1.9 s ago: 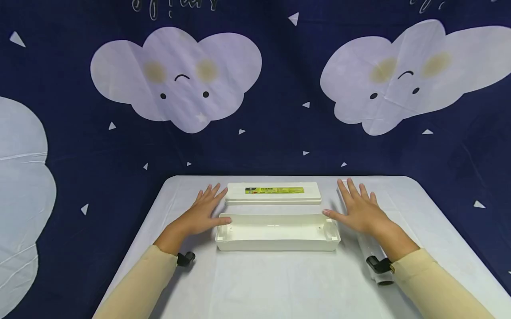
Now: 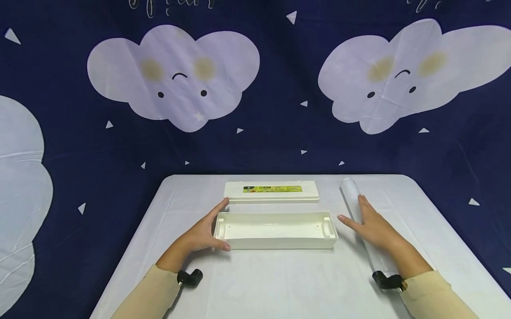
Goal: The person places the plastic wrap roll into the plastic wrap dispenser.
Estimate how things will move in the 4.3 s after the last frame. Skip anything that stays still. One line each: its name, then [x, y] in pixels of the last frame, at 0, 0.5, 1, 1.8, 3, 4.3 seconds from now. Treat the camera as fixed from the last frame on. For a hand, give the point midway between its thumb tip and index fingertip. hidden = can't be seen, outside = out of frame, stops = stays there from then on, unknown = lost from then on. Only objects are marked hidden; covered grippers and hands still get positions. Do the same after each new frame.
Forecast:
right hand: [352, 205] [357, 207] [360, 210] [364, 216] stops

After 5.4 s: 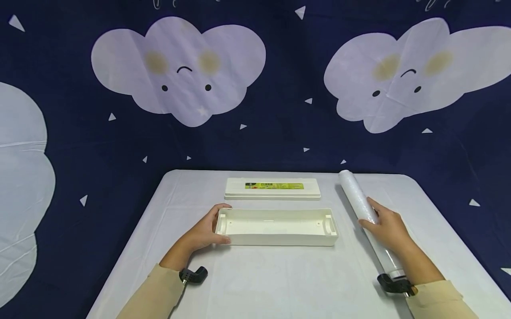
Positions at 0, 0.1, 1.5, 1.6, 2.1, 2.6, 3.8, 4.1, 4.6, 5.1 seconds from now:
plastic wrap roll: [368, 221] [367, 220] [353, 212] [350, 211] [339, 208] [334, 211] [321, 215] [318, 216] [313, 219] [309, 219]
right hand: [366, 210] [365, 209] [346, 197] [344, 197] [331, 198] [325, 201] [313, 210] [311, 211] [308, 217] [306, 218]

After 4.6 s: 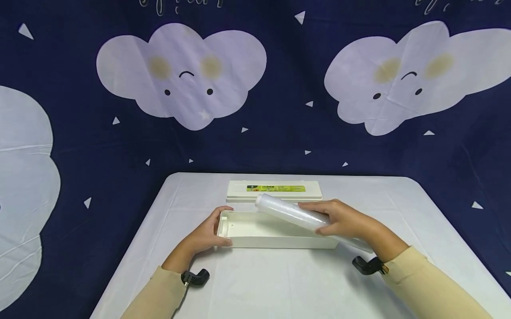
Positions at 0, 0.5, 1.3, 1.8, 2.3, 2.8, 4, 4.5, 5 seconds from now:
plastic wrap roll: [315, 222] [310, 222] [302, 220] [299, 220] [296, 221] [292, 224] [282, 224] [280, 224] [278, 224]
right hand: [309, 219] [307, 220] [298, 218] [297, 219] [295, 220] [292, 224] [281, 224] [277, 224] [274, 226]

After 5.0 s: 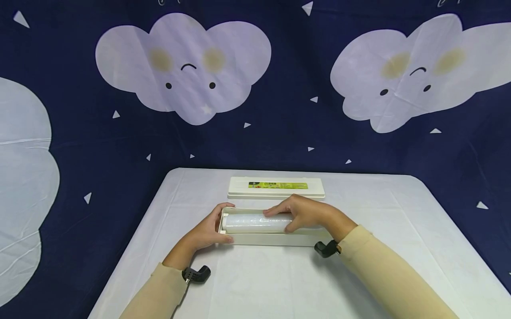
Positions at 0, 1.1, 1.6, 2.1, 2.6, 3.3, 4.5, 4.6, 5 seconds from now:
right hand: [277, 224] [276, 227] [275, 226] [275, 226] [278, 222] [290, 209] [321, 213] [323, 215] [328, 221]

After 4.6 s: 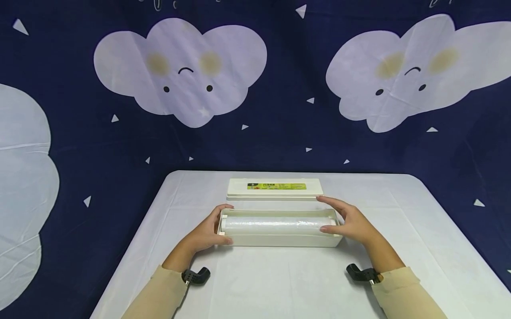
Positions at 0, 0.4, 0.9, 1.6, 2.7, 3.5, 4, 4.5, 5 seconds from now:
left hand: [233, 225] [233, 225] [233, 225] [233, 225] [227, 184] [237, 188] [235, 187] [235, 191] [230, 191]

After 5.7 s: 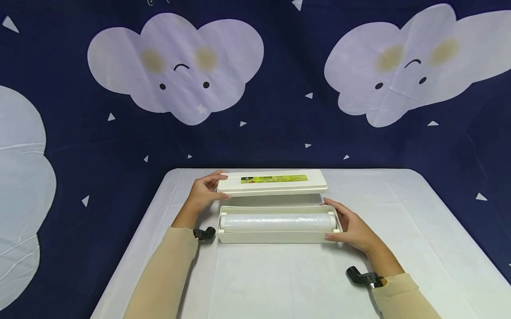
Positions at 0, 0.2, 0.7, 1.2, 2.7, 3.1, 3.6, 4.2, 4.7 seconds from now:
white dispenser lid with yellow-green label: [272, 181] [274, 181] [277, 186] [277, 187] [277, 195] [277, 199] [277, 207] [278, 211] [278, 214]
left hand: [228, 188] [227, 188] [228, 190] [227, 192] [225, 199] [224, 205] [223, 211] [224, 219] [224, 223]
right hand: [326, 219] [326, 219] [325, 220] [327, 217] [328, 197] [327, 199] [327, 206] [328, 210] [329, 213]

